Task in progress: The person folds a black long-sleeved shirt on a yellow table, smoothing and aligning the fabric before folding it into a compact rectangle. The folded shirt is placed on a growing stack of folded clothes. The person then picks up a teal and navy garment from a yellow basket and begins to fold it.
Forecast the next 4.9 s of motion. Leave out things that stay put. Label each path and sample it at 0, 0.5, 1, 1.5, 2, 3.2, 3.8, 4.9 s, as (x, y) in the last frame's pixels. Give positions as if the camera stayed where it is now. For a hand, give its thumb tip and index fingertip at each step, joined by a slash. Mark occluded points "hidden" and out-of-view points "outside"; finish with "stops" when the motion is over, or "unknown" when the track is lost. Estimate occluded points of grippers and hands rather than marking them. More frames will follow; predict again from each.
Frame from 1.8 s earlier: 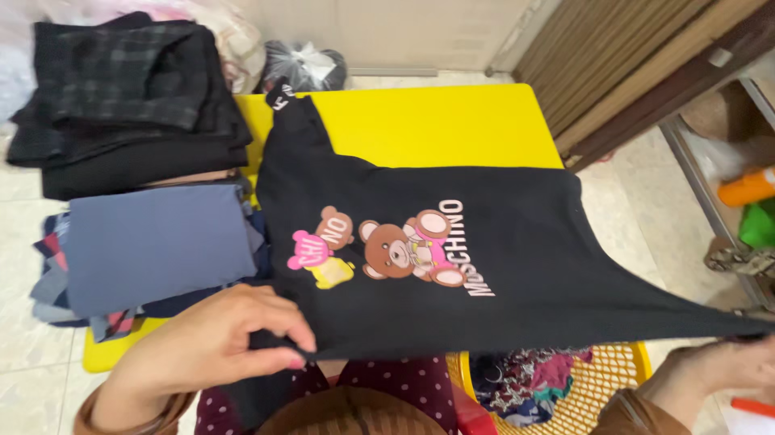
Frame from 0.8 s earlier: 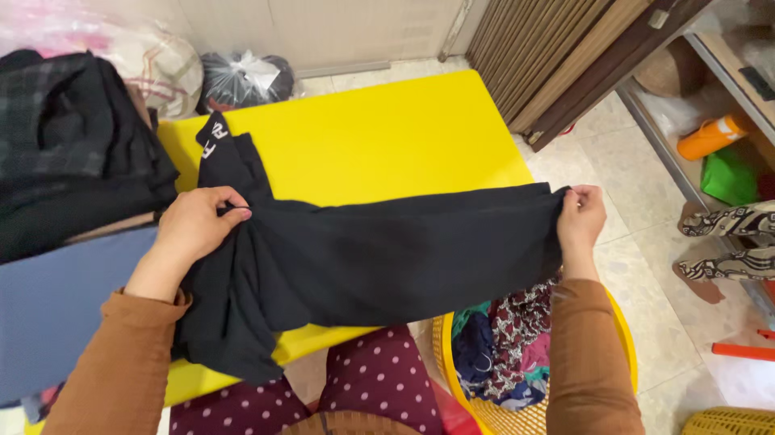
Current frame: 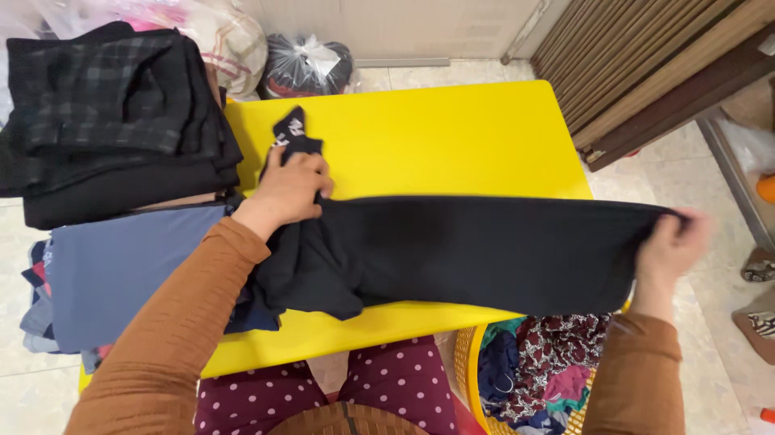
black shirt with teddy bear print: (442, 251) (491, 189) (423, 192) (425, 192) (425, 192) (423, 204) stops
left hand: (317, 213)/(324, 197) (291, 98)/(297, 74) (292, 194)/(291, 185) (370, 182)/(360, 149) (362, 183)/(351, 151) (364, 237)/(364, 231) (356, 250)/(358, 247) (366, 199)/(350, 163)
right hand: (670, 223)/(671, 219) (743, 230)/(757, 227) (593, 296)/(596, 290) (432, 206)/(458, 169) (467, 234)/(489, 205) (474, 271)/(476, 263) (463, 282)/(467, 282) (526, 253)/(558, 231)

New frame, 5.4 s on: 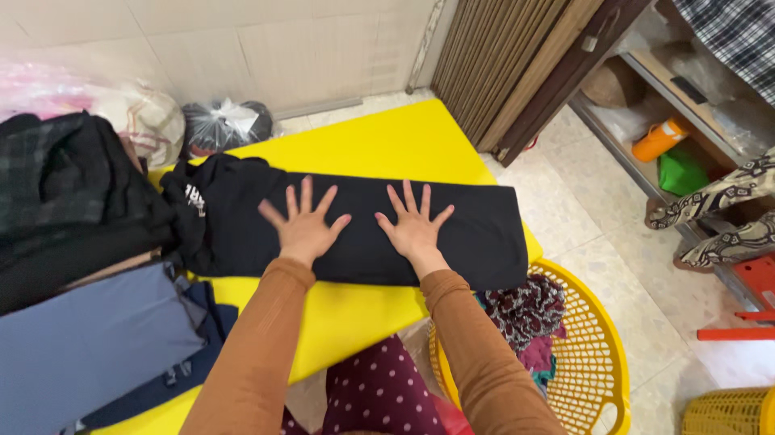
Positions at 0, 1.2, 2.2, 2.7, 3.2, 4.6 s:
black shirt with teddy bear print: (351, 230) (351, 230) (360, 231) (358, 238) (385, 234) (379, 232)
left hand: (350, 216)/(333, 182) (366, 253)/(351, 219) (365, 251)/(337, 217) (247, 178)/(221, 152) (247, 160)/(240, 160) (248, 248)/(210, 244)
right hand: (377, 217)/(391, 187) (406, 281)/(418, 244) (426, 233)/(441, 198) (379, 254)/(387, 217) (382, 253)/(390, 217) (307, 205)/(298, 205)

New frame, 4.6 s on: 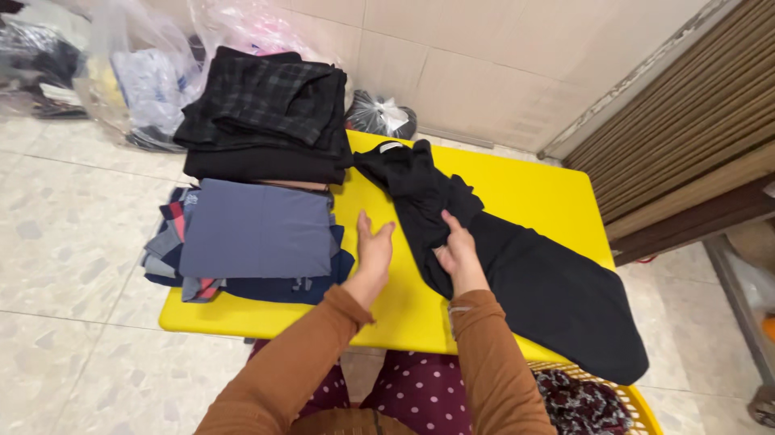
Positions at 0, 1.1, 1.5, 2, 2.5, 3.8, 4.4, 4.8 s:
left hand: (392, 221)/(363, 205) (361, 205)/(357, 183) (387, 202)/(405, 186) (326, 266)/(333, 254) (405, 231)/(382, 188) (399, 206)/(384, 196) (377, 207)/(379, 185) (398, 189)/(404, 169)
right hand: (447, 211)/(437, 208) (437, 231)/(432, 219) (448, 231)/(445, 224) (437, 234)/(437, 225) (437, 236)/(435, 225) (408, 256)/(411, 228) (409, 294)/(411, 278) (412, 329)/(414, 309)

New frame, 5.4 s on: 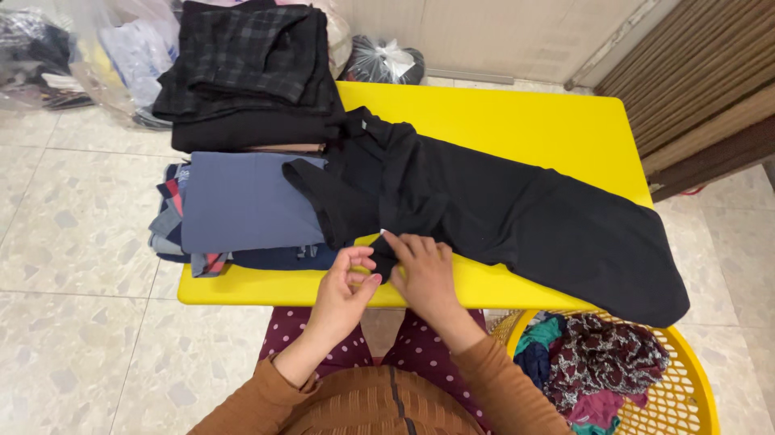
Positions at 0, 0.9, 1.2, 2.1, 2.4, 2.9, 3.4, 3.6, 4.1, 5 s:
black shirt with teddy bear print: (496, 211) (498, 220) (494, 215) (474, 223) (474, 221) (483, 224) (487, 213) (482, 212) (479, 218) (481, 245)
left hand: (380, 280)/(372, 251) (387, 249)/(400, 236) (332, 226)/(309, 214) (311, 271)/(299, 262) (295, 267)/(290, 250) (304, 272)/(306, 265) (313, 291)/(323, 281) (319, 294)/(315, 279) (318, 295)/(317, 279) (340, 353)/(339, 334)
right hand: (397, 269)/(390, 240) (392, 297)/(393, 256) (441, 245)/(431, 237) (381, 225)/(371, 192) (301, 299)/(310, 239) (317, 297)/(310, 255) (325, 311)/(309, 278) (331, 311)/(310, 277) (457, 208)/(473, 174) (418, 218)/(422, 199)

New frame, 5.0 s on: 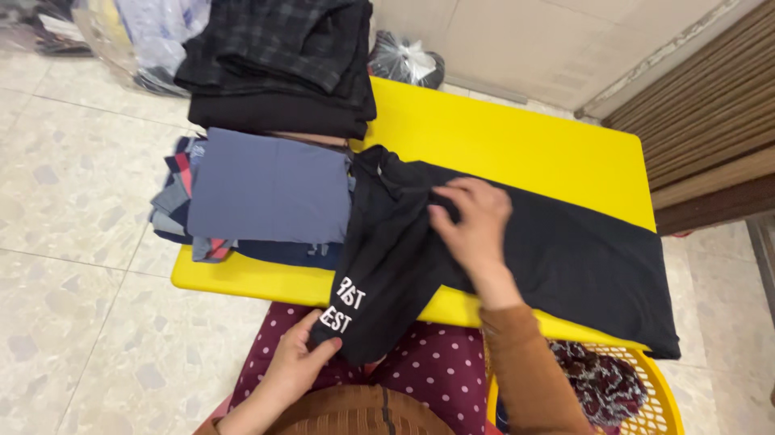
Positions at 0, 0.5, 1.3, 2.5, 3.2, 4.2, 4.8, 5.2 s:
black shirt with teddy bear print: (496, 248) (489, 244) (486, 249) (494, 249) (499, 254) (496, 251) (520, 258) (522, 261)
left hand: (338, 341)/(339, 322) (347, 354)/(350, 335) (359, 363)/(362, 335) (330, 337)/(330, 334) (331, 343)/(332, 344) (339, 282)/(350, 279) (360, 330)/(376, 313) (367, 314)/(365, 321)
right hand: (435, 212)/(443, 194) (393, 193)/(400, 172) (367, 371)/(365, 333) (393, 322)/(394, 313) (342, 365)/(337, 346) (412, 339)/(422, 319) (409, 344)/(407, 304) (415, 365)/(394, 329)

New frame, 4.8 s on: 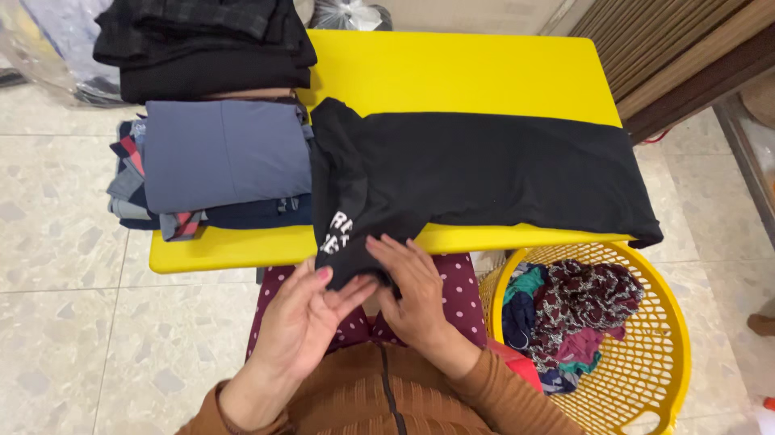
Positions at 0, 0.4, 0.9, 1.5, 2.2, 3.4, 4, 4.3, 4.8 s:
black shirt with teddy bear print: (472, 172) (474, 174) (469, 167) (479, 167) (480, 158) (432, 160) (469, 169) stops
left hand: (323, 275)/(338, 256) (329, 259)/(328, 267) (317, 114)/(316, 107) (321, 196)/(337, 195) (402, 132)/(392, 85) (293, 67)/(245, 29) (431, 177)/(426, 125) (418, 187)/(408, 147) (410, 168)/(394, 131)
right hand: (382, 282)/(368, 241) (389, 300)/(358, 267) (387, 313)/(356, 285) (436, 296)/(398, 252) (498, 157)/(519, 122) (366, 240)/(371, 184) (501, 154)/(488, 153) (504, 152)/(514, 139) (517, 154)/(538, 137)

